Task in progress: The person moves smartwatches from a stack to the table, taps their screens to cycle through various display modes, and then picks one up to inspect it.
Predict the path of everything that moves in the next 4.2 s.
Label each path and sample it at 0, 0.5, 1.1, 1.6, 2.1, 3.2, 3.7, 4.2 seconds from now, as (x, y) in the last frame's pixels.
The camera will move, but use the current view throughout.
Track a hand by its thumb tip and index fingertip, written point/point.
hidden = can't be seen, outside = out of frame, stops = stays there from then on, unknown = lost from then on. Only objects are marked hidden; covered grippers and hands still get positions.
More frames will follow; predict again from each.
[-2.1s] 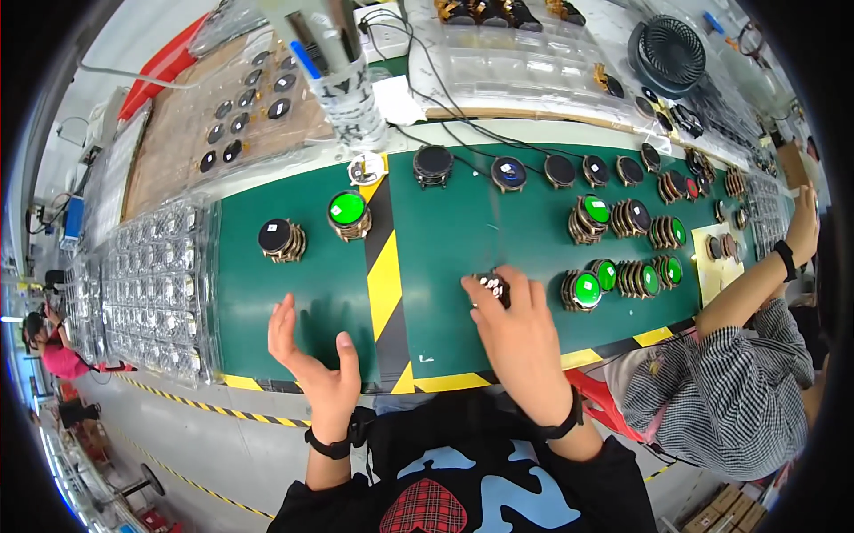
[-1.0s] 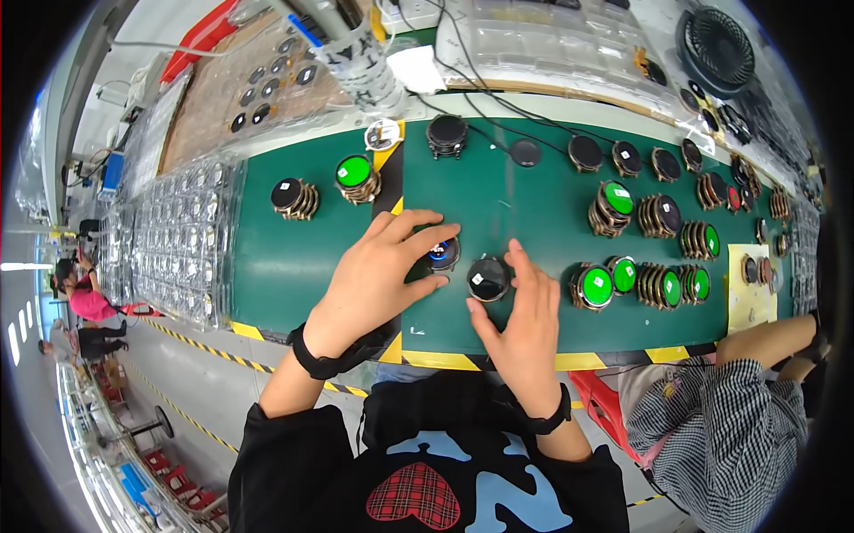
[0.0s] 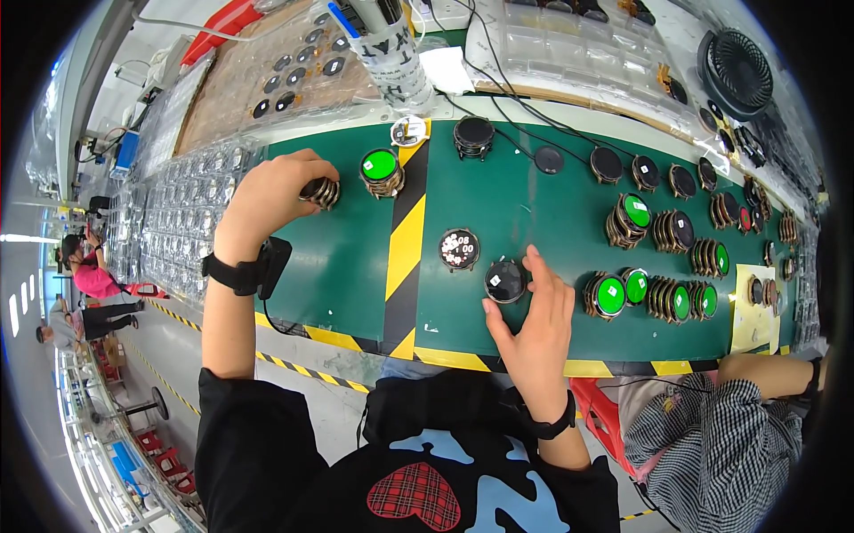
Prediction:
round gold-rimmed smartwatch: (314, 189) (493, 178) (553, 151) (525, 117) (546, 149) (551, 156) stops
round gold-rimmed smartwatch: (322, 193) (498, 188) (557, 162) (557, 159) (559, 161) (522, 205) stops
left hand: (308, 211)/(332, 176) (479, 199)/(505, 164) (538, 179)/(557, 143) (523, 158)/(540, 110) (535, 171)/(551, 138) (545, 184)/(561, 141) (543, 176)/(560, 131) (542, 172)/(553, 143)

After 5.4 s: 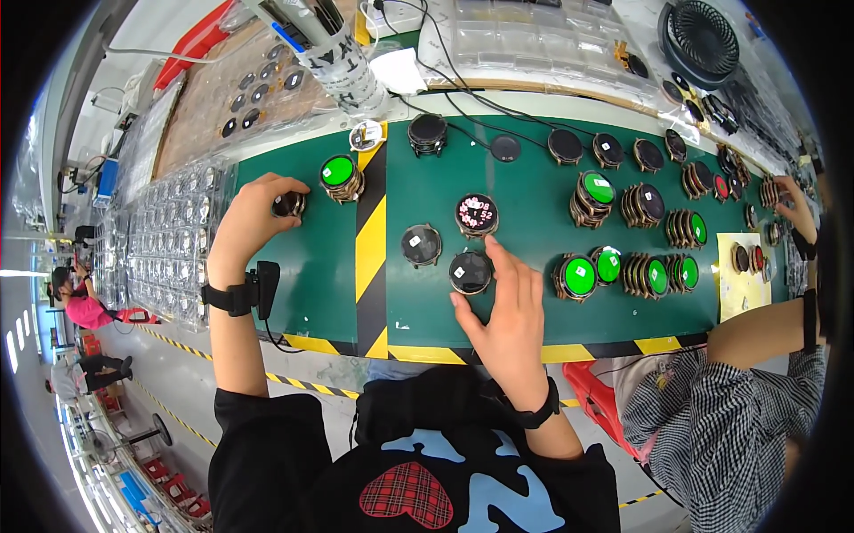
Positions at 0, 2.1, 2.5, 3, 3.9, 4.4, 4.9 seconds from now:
round gold-rimmed smartwatch: (286, 204) (506, 134) (510, 172) (510, 146) stops
round gold-rimmed smartwatch: (296, 207) (518, 148) (520, 184) (513, 182) stops
left hand: (290, 224)/(302, 190) (502, 154)/(510, 121) (495, 190)/(510, 161) (506, 157)/(513, 132) (483, 130)/(502, 118) (493, 160)/(515, 132) (495, 169)/(515, 136)

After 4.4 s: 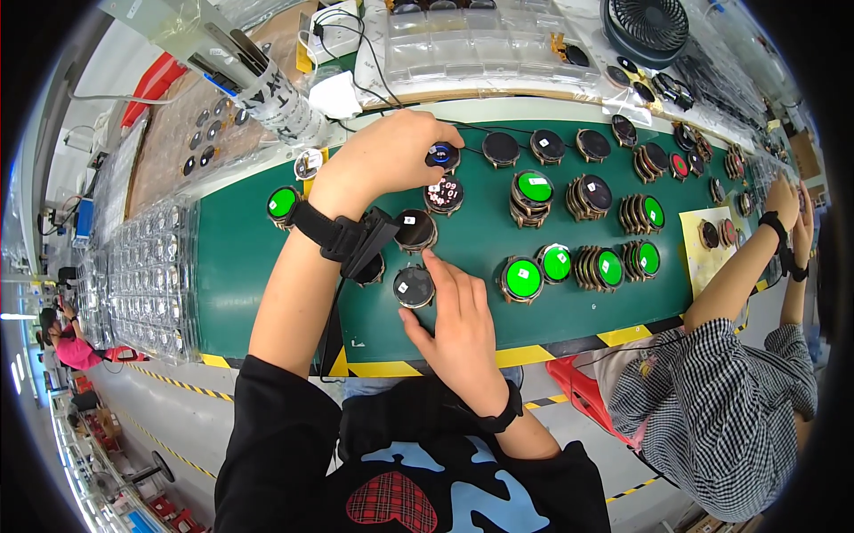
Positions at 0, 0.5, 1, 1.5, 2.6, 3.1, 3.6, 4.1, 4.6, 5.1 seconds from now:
round gold-rimmed smartwatch: (370, 269) (370, 269) (370, 269) (370, 269) (370, 269) (370, 269) (355, 293) (338, 305) stops
round gold-rimmed smartwatch: (414, 228) (414, 228) (414, 228) (414, 228) (414, 228) (423, 227) (398, 311) (374, 324) stops
round gold-rimmed smartwatch: (443, 193) (443, 193) (443, 193) (457, 201) (391, 186) (325, 279) (321, 280) (317, 282) (304, 310) (304, 314)
left hand: (433, 173)/(452, 142) (435, 182)/(452, 146) (436, 202)/(453, 177) (440, 211)/(454, 185) (396, 212)/(397, 171) (337, 292)/(338, 260) (355, 310)/(366, 278) (335, 325)/(347, 286) (315, 334)/(316, 286) (319, 331)/(316, 299)

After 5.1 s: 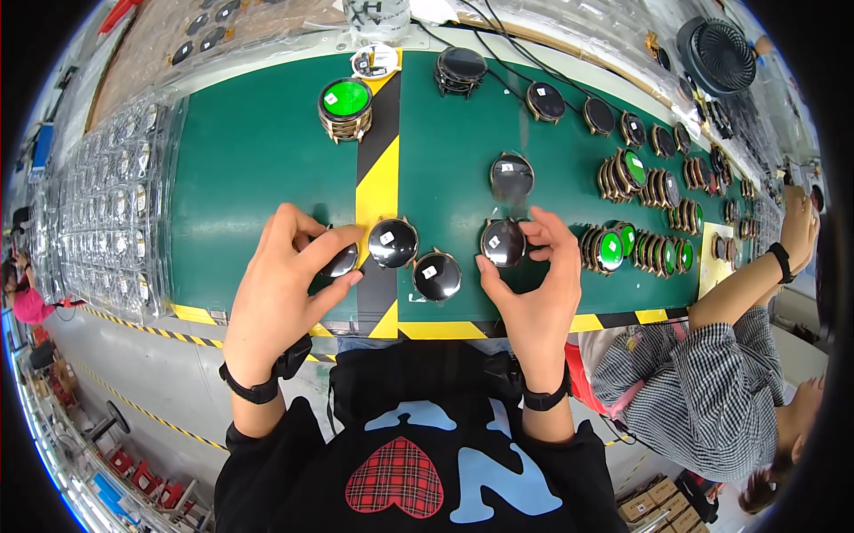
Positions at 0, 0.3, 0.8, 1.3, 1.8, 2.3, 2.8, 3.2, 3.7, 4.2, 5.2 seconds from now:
round gold-rimmed smartwatch: (436, 274) (436, 274) (436, 274) (436, 274) (443, 267) (443, 249) (444, 250) (443, 247) (439, 249) (440, 250) (484, 368)
left hand: (351, 277)/(357, 236) (356, 276)/(361, 243) (362, 277)/(354, 225) (393, 272)/(417, 229) (383, 286)/(411, 228) (360, 297)/(336, 230) (385, 288)/(383, 249) (383, 283)/(382, 248) (382, 284)/(381, 248) (387, 309)/(388, 272) (487, 375)/(484, 341)
right hand: (490, 260)/(535, 210) (489, 267)/(536, 216) (495, 197)/(547, 140) (488, 215)/(543, 159) (436, 286)/(464, 248) (435, 266)/(469, 239) (434, 266)/(468, 239) (434, 265)/(472, 234) (425, 270)/(464, 232) (434, 313)/(447, 263) (510, 372)/(483, 320)

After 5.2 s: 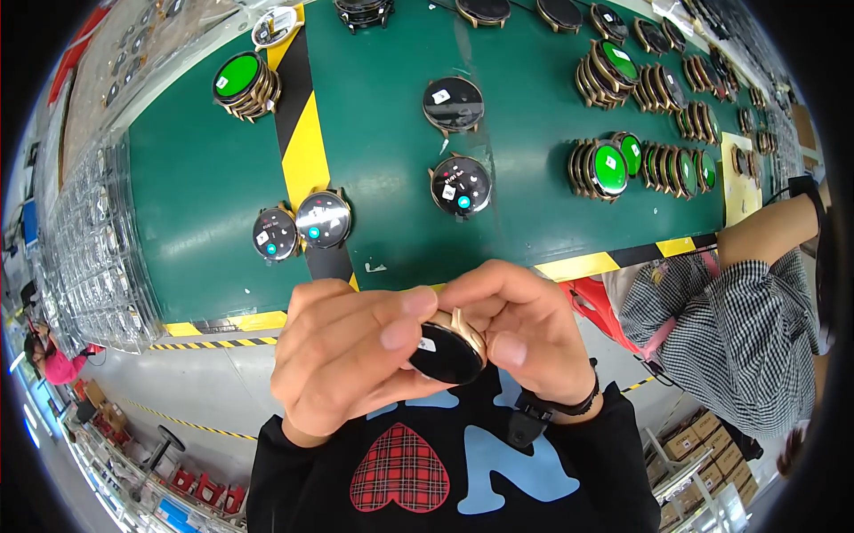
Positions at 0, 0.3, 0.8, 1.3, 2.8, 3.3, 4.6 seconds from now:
round gold-rimmed smartwatch: (446, 349) (464, 376) (463, 380) (441, 357) (739, 327) (768, 316) hidden
left hand: (460, 353)/(420, 323) (451, 364)/(433, 371) (445, 370)/(437, 380) (464, 375)/(399, 323) (719, 342)/(793, 332) (761, 327)/(811, 323) unknown
right hand: (480, 352)/(436, 288) (495, 382)/(460, 336) (492, 394)/(467, 342) (489, 391)/(449, 318) (721, 360)/(776, 329) (755, 335)/(788, 306) (692, 309)/(695, 291)

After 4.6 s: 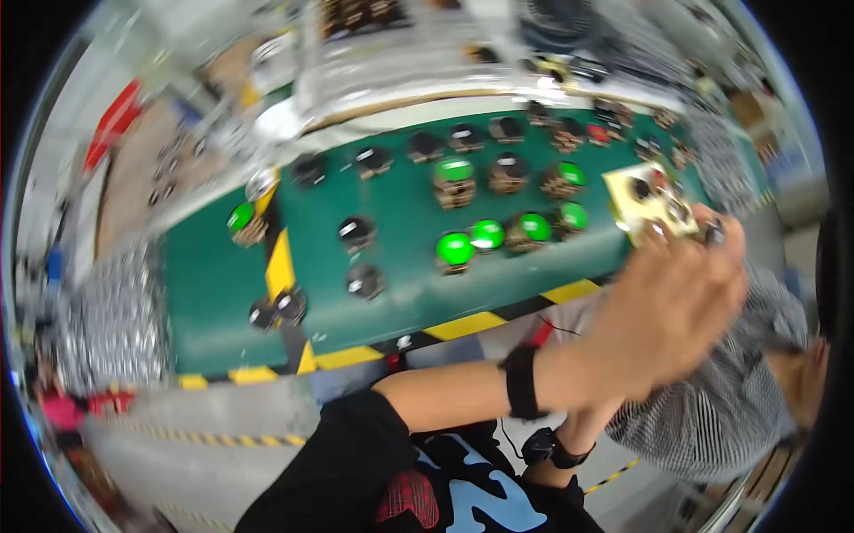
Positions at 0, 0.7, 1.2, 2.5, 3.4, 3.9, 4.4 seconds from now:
round black smartwatch: (363, 281) (362, 287) (340, 292) (329, 293) stops
round gold-rimmed smartwatch: (356, 233) (356, 233) (356, 233) (379, 279) (379, 289) (385, 302) (375, 300)
left hand: (704, 319)/(728, 276) (297, 338)/(295, 299) (305, 338)/(301, 304) (279, 344)/(277, 306) (280, 345)/(251, 325) (288, 350)/(251, 324) (290, 350)/(237, 318)
right hand: (596, 343)/(599, 327) (367, 307)/(370, 259) (347, 313)/(340, 261) (377, 297)/(385, 246) (385, 325)/(389, 285) (394, 335)/(393, 296) (355, 331)/(356, 286)

